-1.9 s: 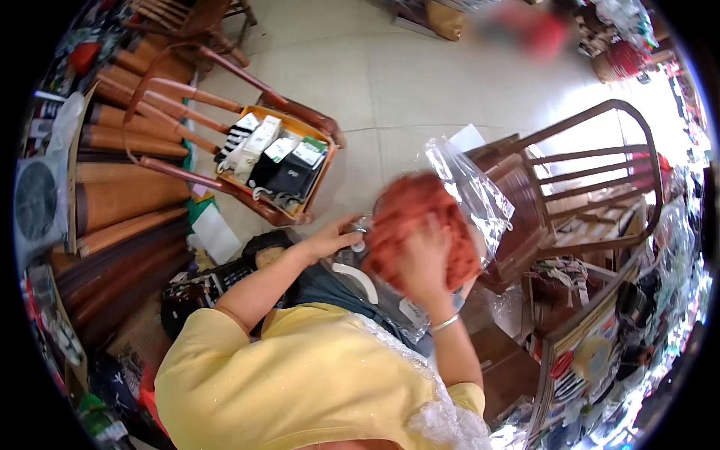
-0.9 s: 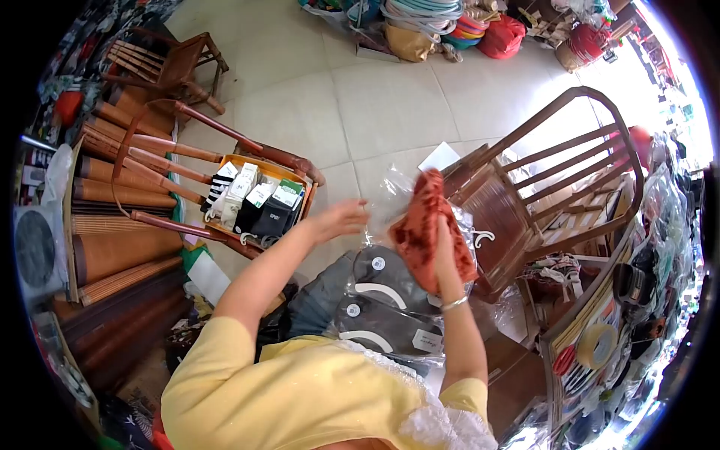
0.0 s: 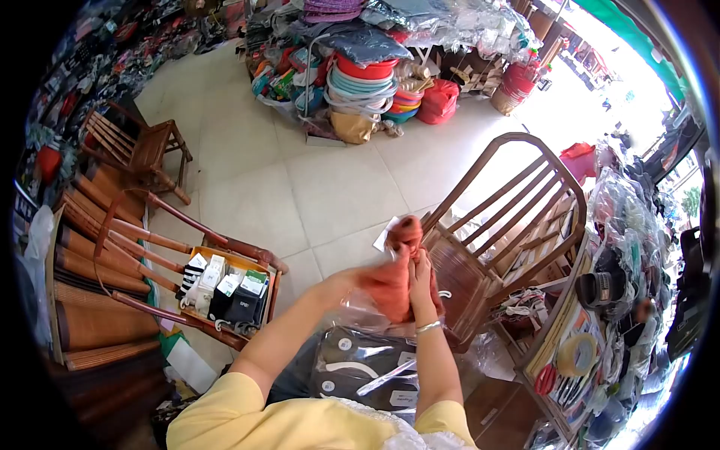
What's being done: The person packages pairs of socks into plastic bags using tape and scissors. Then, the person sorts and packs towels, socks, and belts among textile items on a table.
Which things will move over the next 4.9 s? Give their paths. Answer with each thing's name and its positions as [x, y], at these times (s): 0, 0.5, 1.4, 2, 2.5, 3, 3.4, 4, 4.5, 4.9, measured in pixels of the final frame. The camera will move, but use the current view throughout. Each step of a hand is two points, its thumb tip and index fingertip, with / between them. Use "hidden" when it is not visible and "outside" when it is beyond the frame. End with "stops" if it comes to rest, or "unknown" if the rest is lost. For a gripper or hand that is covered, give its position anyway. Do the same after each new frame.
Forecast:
rust-red cloth: [401, 273] [436, 266] [494, 352] [413, 342] [426, 337] [422, 279] [360, 319] [350, 392] [450, 357] [464, 303]
clear plastic bag with black-and-white footwear: [369, 354] [371, 360] [386, 333] [379, 317] [378, 321] [367, 327] [373, 341] [373, 338] [375, 345] [372, 347]
left hand: [370, 275]/[386, 274] [360, 291]/[389, 297] [347, 383]/[353, 378] [334, 384]/[337, 380] [332, 397]/[331, 393] [323, 408]/[322, 405] [318, 409]/[317, 406] [316, 411]/[316, 408] [319, 406]/[317, 404] [310, 395]/[306, 395]
right hand: [406, 255]/[404, 246] [429, 262]/[428, 257] [433, 378]/[440, 347] [392, 372]/[392, 360] [418, 366]/[418, 353] [417, 289]/[420, 279] [382, 318]/[373, 303] [353, 419]/[354, 412] [467, 359]/[474, 348] [421, 364]/[428, 345]

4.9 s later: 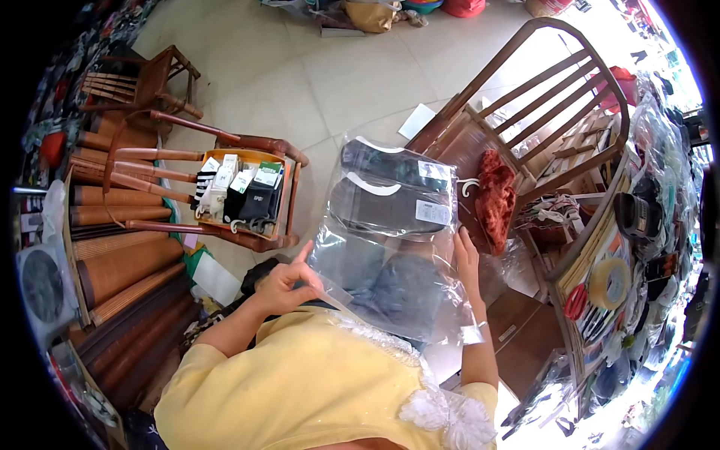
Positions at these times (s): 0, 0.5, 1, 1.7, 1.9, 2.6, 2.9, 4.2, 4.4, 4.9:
clear plastic bag with black-and-white footwear: [391, 231] [394, 242] [394, 244] [413, 219] [420, 228] [474, 348] [526, 422] hidden hidden hidden
left hand: [317, 290]/[312, 290] [313, 310]/[331, 264] [330, 275]/[334, 256] [370, 203]/[370, 190] [362, 211]/[367, 194] [416, 345]/[428, 356] [405, 319]/[418, 327] [337, 180]/[329, 162] [325, 184]/[317, 183] [334, 75]/[329, 93]
right hand: [447, 258]/[457, 235] [435, 298]/[433, 293] [440, 295]/[434, 295] [467, 230]/[467, 220] [469, 259]/[477, 240] [494, 408]/[494, 402] outside [416, 235]/[426, 223] [415, 216]/[408, 198] [420, 75]/[417, 73]

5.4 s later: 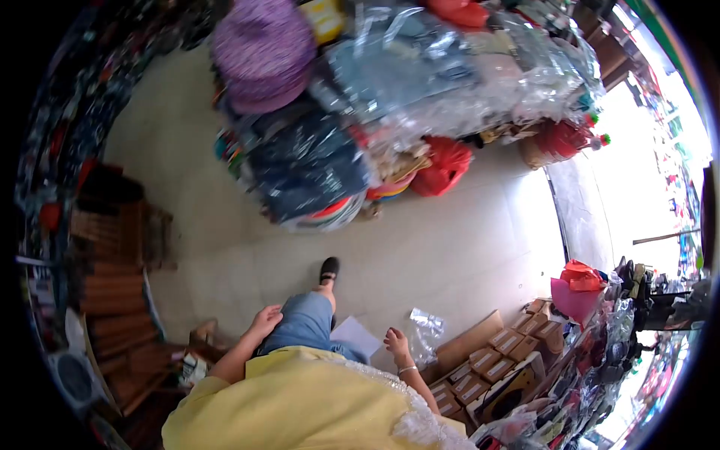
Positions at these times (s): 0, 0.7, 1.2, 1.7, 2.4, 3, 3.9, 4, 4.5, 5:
multicolored striped towel pack: [520, 54] [520, 54] [520, 54] [534, 78] [539, 78] [540, 74] [542, 71] [543, 71] [543, 67] [544, 64]
pink and white wrapped roll: hidden hidden hidden [558, 25] [539, 30] stops
left hand: [283, 311]/[283, 305] [647, 90]/[650, 99] [621, 43]/[621, 44] [555, 36]/[550, 29] [550, 38]/[544, 28] stops
right hand: [388, 330]/[388, 328] [523, 261]/[522, 263] [594, 147]/[591, 149] [574, 42]/[571, 38] [543, 36]/[538, 28] [544, 37]/[538, 26] [548, 30]/[543, 29] [548, 32]/[543, 30] [542, 42]/[541, 38] [551, 39]/[546, 34]

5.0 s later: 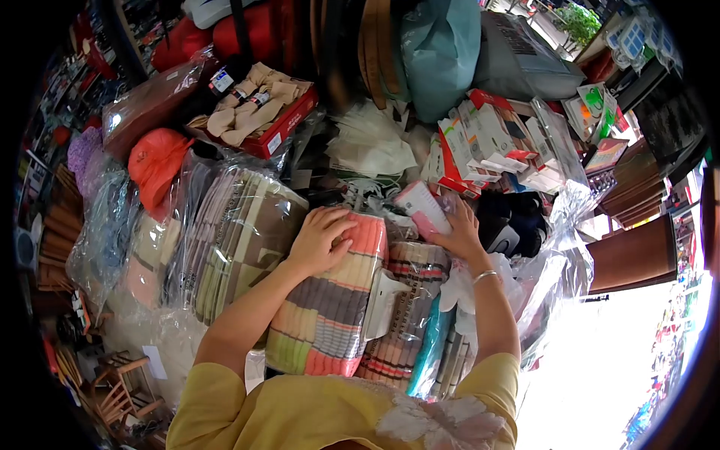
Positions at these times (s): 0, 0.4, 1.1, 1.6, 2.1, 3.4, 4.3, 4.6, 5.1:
pink and white wrapped roll: [424, 210] [423, 208] [220, 220] [188, 238] [188, 238] [178, 160] stops
dark sock bundle with white JY label: hidden hidden hidden hidden hidden hidden hidden [404, 149] [342, 170]
crumpled plastic bag with red print: [380, 205] [380, 205] [373, 197] [396, 211] [391, 211] [368, 206] [392, 230] [398, 216] [379, 210]
left hand: [349, 242]/[354, 223] [349, 240]/[356, 220] [203, 227]/[219, 213] [169, 238]/[185, 230] [169, 234]/[183, 226] [290, 168]/[295, 146] [374, 234]/[370, 239] [373, 223]/[371, 222] [344, 173]/[337, 160]
right hand: [433, 236]/[444, 214] [433, 226]/[444, 206] [385, 216]/[380, 202] [404, 216]/[404, 206] [377, 240]/[372, 232] [376, 207]/[383, 203] [357, 204]/[368, 189] [406, 148]/[415, 142] [367, 154]/[367, 151]

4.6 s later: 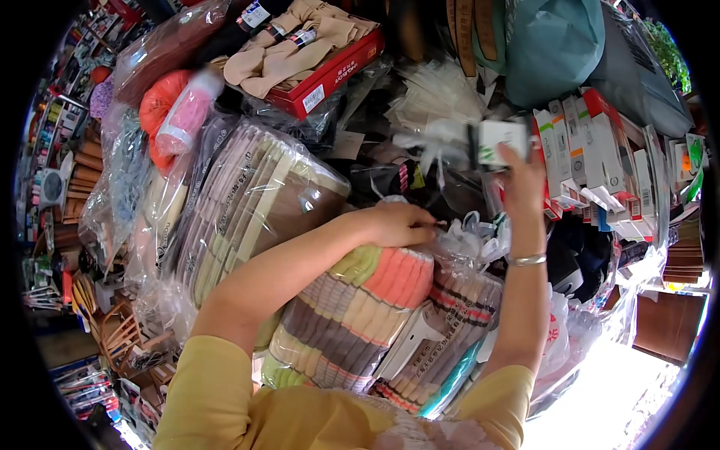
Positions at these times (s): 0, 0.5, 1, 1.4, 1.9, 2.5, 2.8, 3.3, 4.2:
dark sock bundle with white JY label: [495, 144] [403, 162] [366, 152] [364, 153] [358, 154] [409, 200] [364, 137] [380, 150] hidden
crumpled plastic bag with red print: [467, 242] [446, 237] [454, 240] [462, 226] [468, 213] [479, 197] [582, 167] [656, 314] [563, 297]
left hand: [430, 238]/[427, 230] [405, 172]/[399, 143] [358, 134]/[370, 132] [355, 135]/[368, 132] [352, 140]/[365, 134] [419, 195]/[423, 174] [364, 118]/[367, 115] [388, 146]/[386, 121] [442, 254]/[432, 238]
right hand: [501, 145]/[511, 136] [448, 149]/[446, 138] [439, 256]/[441, 222] [477, 236]/[483, 211] [489, 232]/[494, 207] [490, 186]/[489, 155] [593, 150]/[595, 127] [637, 334]/[647, 323] [550, 325]/[560, 316]

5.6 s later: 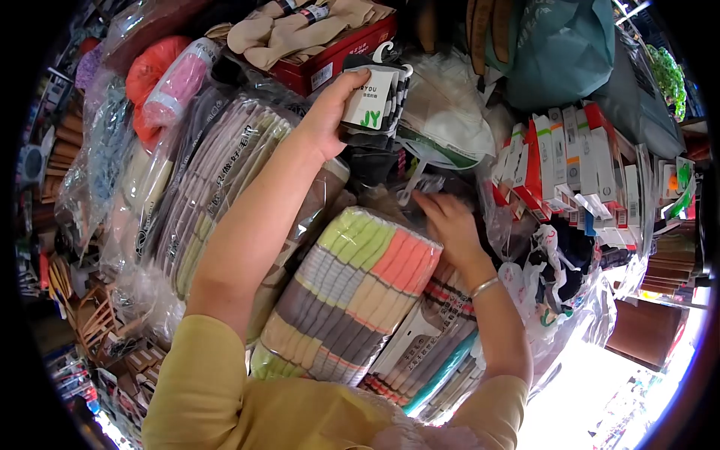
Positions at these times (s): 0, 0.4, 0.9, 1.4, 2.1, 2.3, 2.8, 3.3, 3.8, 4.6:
dark sock bundle with white JY label: [374, 103] [375, 104] [372, 110] [378, 110] [375, 115] [373, 115] [362, 108] [348, 112] [356, 161] outside
bunch of dark brown belts: hidden hidden hidden hidden [449, 185] [443, 177] [532, 240] [606, 311] [579, 406] hidden
left hand: [362, 69]/[391, 80] [363, 74]/[391, 83] [363, 79]/[388, 87] [371, 82]/[391, 92] [367, 83]/[387, 93] [367, 84]/[389, 93] [353, 78]/[379, 85] [333, 76]/[373, 84] [344, 133]/[382, 138] outside
right hand: [432, 223]/[417, 202] [403, 224]/[400, 216] [414, 217]/[414, 214] [448, 215]/[432, 189] [457, 204]/[459, 192] [466, 205]/[468, 189] [618, 298]/[632, 264] unknown

